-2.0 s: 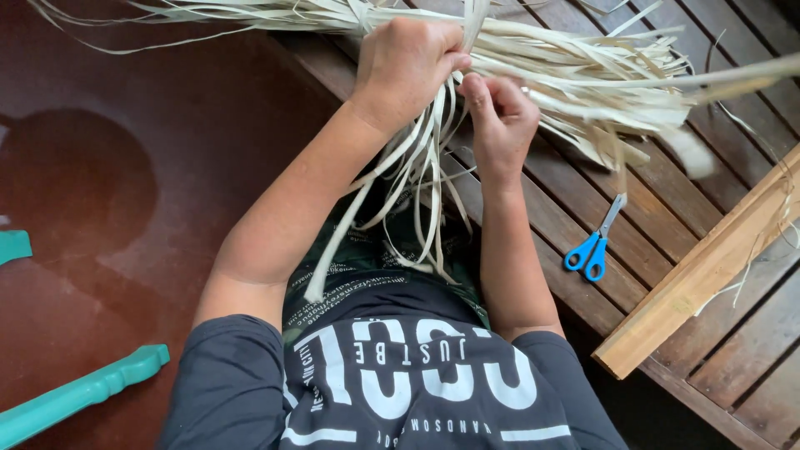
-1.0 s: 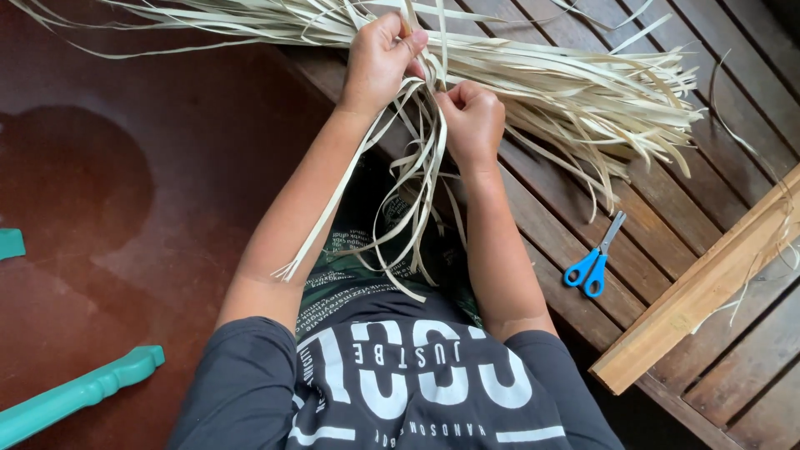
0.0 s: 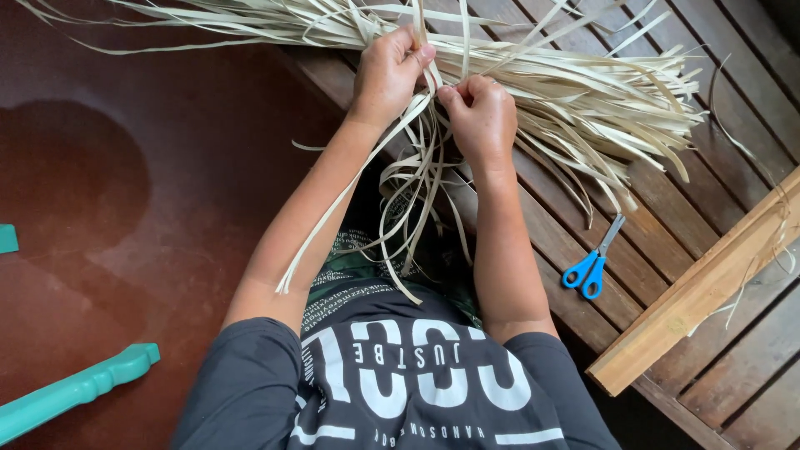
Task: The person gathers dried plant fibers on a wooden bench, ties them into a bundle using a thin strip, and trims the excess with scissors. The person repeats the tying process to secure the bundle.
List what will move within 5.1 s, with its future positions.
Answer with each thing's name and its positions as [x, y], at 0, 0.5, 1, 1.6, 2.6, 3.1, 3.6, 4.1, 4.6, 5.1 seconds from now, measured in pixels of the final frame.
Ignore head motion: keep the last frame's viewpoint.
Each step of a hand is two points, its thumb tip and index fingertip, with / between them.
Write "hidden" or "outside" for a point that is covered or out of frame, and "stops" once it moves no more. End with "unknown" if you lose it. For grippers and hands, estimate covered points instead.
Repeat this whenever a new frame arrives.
blue-handled scissors: [594, 261] [594, 261] [594, 261] [594, 261] [596, 276] [601, 277] [607, 281] [609, 283] [583, 257] [459, 178]
bundle of dried plant fibers: [456, 55] [454, 59] [457, 59] [458, 66] [447, 57] [441, 58] [440, 60] [438, 57] [442, 61] [434, 63]
left hand: [432, 47]/[424, 64] [424, 41]/[413, 58] [430, 54]/[423, 66] [437, 117]/[426, 125] [430, 125]/[437, 131] [441, 137]/[432, 138] [447, 139]/[444, 147] [441, 138]/[438, 156] [415, 110]/[432, 119] [403, 130]/[412, 130]
right hand: [443, 90]/[456, 111] [442, 115]/[452, 126] [438, 94]/[449, 111] [630, 268]/[627, 265] [595, 303]/[605, 269] [593, 302]/[613, 265] [599, 310]/[615, 271] [600, 312]/[621, 273] [582, 288]/[606, 244] [470, 206]/[451, 176]

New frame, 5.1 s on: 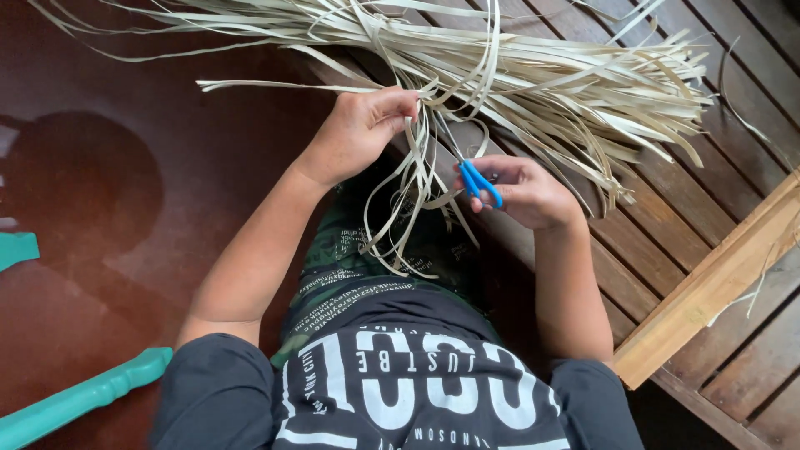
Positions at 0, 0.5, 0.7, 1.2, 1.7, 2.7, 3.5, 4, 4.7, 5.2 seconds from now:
blue-handled scissors: [468, 169] [453, 146] [457, 156] [455, 148] [436, 142] [428, 146] [466, 146] [476, 158] [456, 161] [505, 153]
bundle of dried plant fibers: [440, 53] [436, 50] [434, 51] [433, 52] [435, 53] [434, 52] [448, 55] [450, 54] stops
left hand: [411, 121]/[420, 120] [404, 112]/[406, 115] [405, 111]/[404, 113] [404, 121]/[407, 122] [404, 114]/[400, 116] [395, 117]/[393, 118] [436, 135]/[441, 146] [429, 111]/[434, 115] [438, 74]/[431, 79] [460, 108]/[452, 104]
right hand: [480, 195]/[459, 167] [472, 168]/[443, 154] [478, 184]/[450, 162] [474, 170]/[445, 156] [451, 166]/[423, 147] [440, 171]/[417, 154] [470, 176]/[471, 144] [473, 188]/[468, 159] [450, 196]/[444, 158] [492, 178]/[494, 152]

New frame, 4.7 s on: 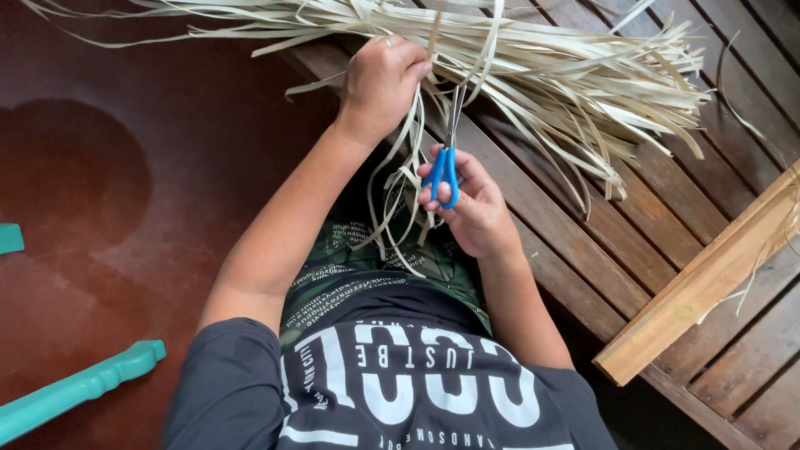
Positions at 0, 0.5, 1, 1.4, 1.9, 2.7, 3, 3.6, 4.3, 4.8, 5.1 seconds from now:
blue-handled scissors: [448, 155] [491, 142] [474, 131] [463, 78] [459, 64] [440, 56] [450, 68] [455, 74] [450, 77] [454, 76] [449, 90]
bundle of dried plant fibers: [450, 40] [444, 37] [448, 35] [441, 35] [445, 30] [438, 28] [443, 32] [446, 34] [448, 35] [448, 36] [439, 41]
left hand: [429, 64]/[422, 68] [452, 100]/[444, 95] [422, 44]/[424, 49] [412, 31]/[412, 33] [419, 25]/[416, 23] [418, 37]/[413, 46] [421, 41]/[418, 47] [421, 48]/[418, 53] [412, 60]/[418, 63] [424, 39]/[403, 43] [408, 64]/[401, 74]
right hand: [441, 192]/[435, 152] [484, 172]/[486, 145] [466, 177]/[473, 131] [532, 96]/[487, 64] [520, 71]/[488, 51] [505, 81]/[455, 60] [500, 92]/[457, 67] [495, 91]/[459, 75] [490, 98]/[456, 80] [499, 103]/[462, 75] [496, 106]/[457, 76]

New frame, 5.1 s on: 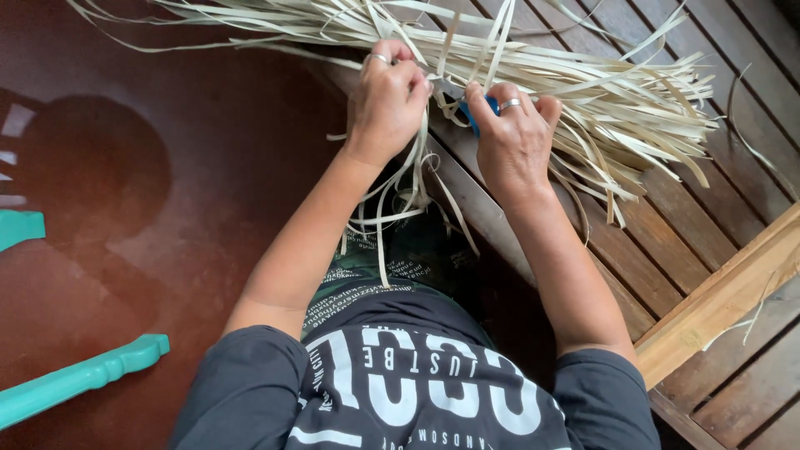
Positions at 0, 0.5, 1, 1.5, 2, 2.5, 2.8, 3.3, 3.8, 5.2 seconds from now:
blue-handled scissors: [462, 99] [454, 119] [498, 117] [698, 309] [698, 388] [658, 279] [662, 292] stops
thin dried fiber strip: hidden hidden hidden hidden hidden hidden [634, 69] [599, 183] [565, 184] [642, 260]
left hand: [425, 78]/[418, 87] [419, 92]/[413, 104] [422, 127]/[416, 127] outside [494, 323]/[493, 333] [541, 5]/[536, 4] [595, 115]/[587, 115] [581, 196]/[563, 184] [551, 185]/[550, 182] [618, 272]/[644, 278]
right hand: [507, 122]/[472, 91] [477, 155]/[466, 105] [470, 149]/[503, 98] [660, 302]/[727, 291] [661, 383]/[729, 379] [649, 297]/[644, 295] [614, 251]/[634, 237] [563, 183]/[570, 176] [574, 193]/[564, 178] [696, 153]/[697, 161]

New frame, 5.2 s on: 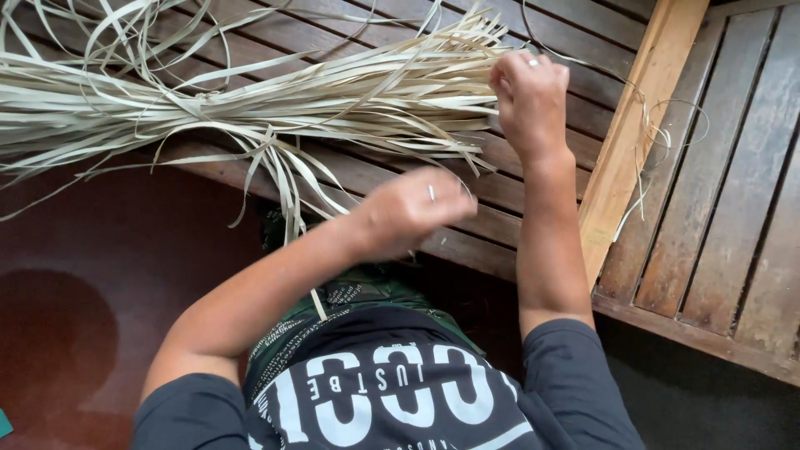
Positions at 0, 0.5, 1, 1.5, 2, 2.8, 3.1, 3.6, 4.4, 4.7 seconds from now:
thin dried fiber strip: [465, 190] [451, 178] [438, 192] [432, 195] [417, 209] [417, 210] [413, 208] [408, 212] [398, 217] [406, 219]
left hand: [454, 210]/[474, 205] [452, 178]/[446, 183] [434, 198]/[429, 200] [430, 195]/[430, 195] [419, 205]/[414, 208] [416, 210]/[411, 217] [408, 203]/[404, 212] [406, 208]/[400, 215] [396, 211]/[392, 221] [400, 218]/[394, 226]
right hand: [494, 76]/[496, 83] [448, 184]/[440, 201] [442, 193]/[449, 189] [446, 197]/[441, 193] [424, 208]/[426, 206] [420, 206]/[424, 205] [420, 205]/[423, 203] [414, 205]/[420, 205] [398, 210]/[405, 212] [409, 192]/[408, 191]

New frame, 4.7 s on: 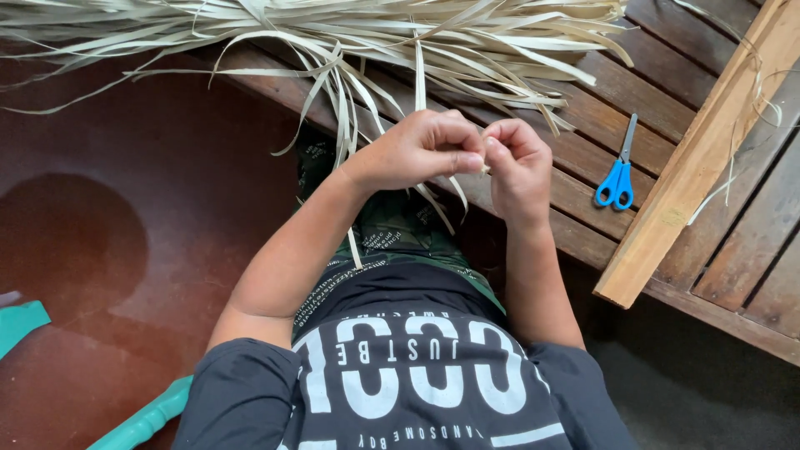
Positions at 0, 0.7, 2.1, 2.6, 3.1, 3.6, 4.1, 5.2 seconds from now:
thin dried fiber strip: [484, 166] [472, 160] [469, 154] [470, 160] [471, 160] [472, 161] [465, 162] [459, 167]
left hand: [486, 163]/[476, 170] [473, 154]/[465, 163] [476, 143]/[465, 153] [474, 150]/[466, 157] [471, 148]/[457, 156] [473, 151]/[462, 163] [469, 150]/[460, 157] [465, 148]/[458, 151]
right hand: [486, 138]/[485, 136] [475, 156]/[479, 156] [475, 153]/[476, 151] [467, 159]/[472, 158] [469, 157]/[472, 157] [476, 148]/[477, 147] [466, 159]/[468, 159] [463, 165]/[462, 166]

